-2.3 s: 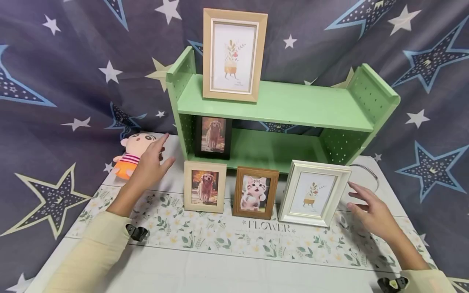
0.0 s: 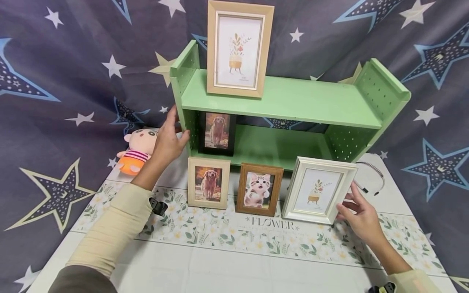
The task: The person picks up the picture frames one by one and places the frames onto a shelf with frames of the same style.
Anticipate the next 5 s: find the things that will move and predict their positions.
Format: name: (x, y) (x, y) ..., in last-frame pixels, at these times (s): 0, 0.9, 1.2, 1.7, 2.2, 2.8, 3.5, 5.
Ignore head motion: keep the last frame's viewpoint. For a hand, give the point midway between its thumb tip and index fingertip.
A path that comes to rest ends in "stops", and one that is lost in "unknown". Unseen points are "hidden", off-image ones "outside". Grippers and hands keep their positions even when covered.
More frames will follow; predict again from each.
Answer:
white frame with plant print: (318, 190) (323, 185) (327, 182) (336, 173) (344, 164) (351, 153) (369, 131) (357, 60)
right hand: (338, 192) (344, 187) (347, 184) (357, 177) (367, 168) (376, 157) (397, 135) (383, 69)

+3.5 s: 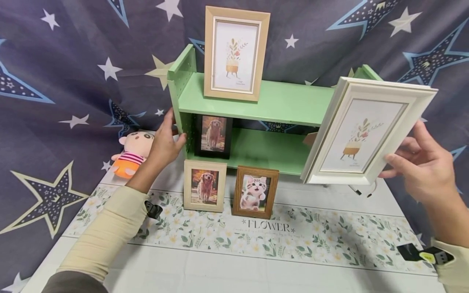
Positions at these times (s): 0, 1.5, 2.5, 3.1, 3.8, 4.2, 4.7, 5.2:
white frame with plant print: (362, 134) (349, 66) (325, 61) (319, 63) stops
right hand: (388, 138) (374, 74) (345, 66) (342, 66) (340, 66) (340, 66) (341, 65) (347, 70)

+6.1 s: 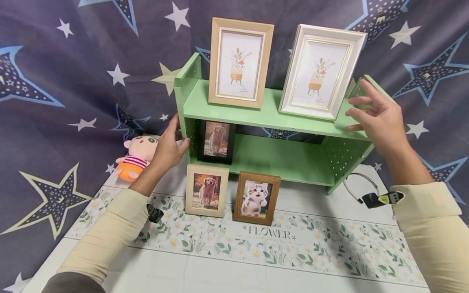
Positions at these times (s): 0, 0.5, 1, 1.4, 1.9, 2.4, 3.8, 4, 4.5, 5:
right hand: (349, 97) (343, 112) (331, 133) (319, 148) (307, 160) (293, 173) (273, 191) (272, 193) (271, 196) (270, 198)

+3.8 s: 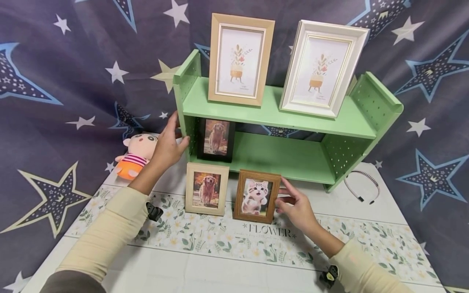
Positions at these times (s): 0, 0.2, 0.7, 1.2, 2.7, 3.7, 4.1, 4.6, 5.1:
brown frame with kitten photo: (256, 196) (256, 197) (257, 196) (257, 197) (259, 189) (267, 178) (268, 171) (267, 166) (267, 161)
right hand: (274, 189) (272, 191) (271, 194) (270, 196) (274, 188) (280, 176) (281, 171) (281, 166) (281, 161)

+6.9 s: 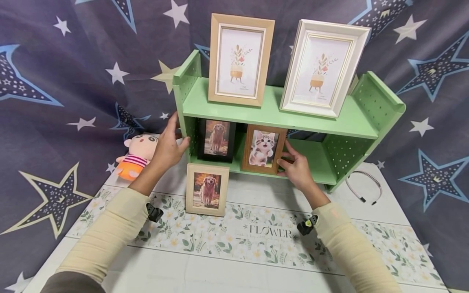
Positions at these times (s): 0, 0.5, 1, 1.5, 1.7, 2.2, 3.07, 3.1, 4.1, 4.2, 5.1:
right hand: (277, 149) (275, 149) (275, 148) (275, 149) (278, 149) (279, 151) (265, 166) (265, 166) (237, 184) (235, 185) (222, 186)

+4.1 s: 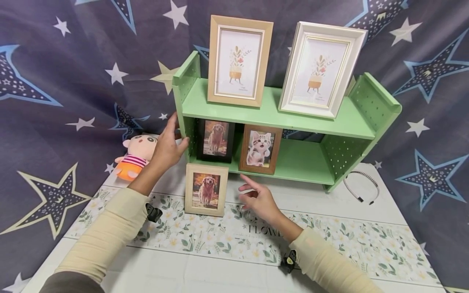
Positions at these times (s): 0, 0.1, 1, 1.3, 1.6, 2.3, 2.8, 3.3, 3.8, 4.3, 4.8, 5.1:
beige frame with dog photo: (206, 190) (206, 190) (206, 190) (206, 190) (206, 190) (206, 190) (207, 189) (210, 187) (216, 183) (223, 182) (231, 181) (239, 181)
right hand: (236, 184) (234, 185) (221, 186) (220, 186) (220, 187) (221, 189) (220, 188) (224, 185) (230, 183) (237, 181) (246, 180) (253, 181)

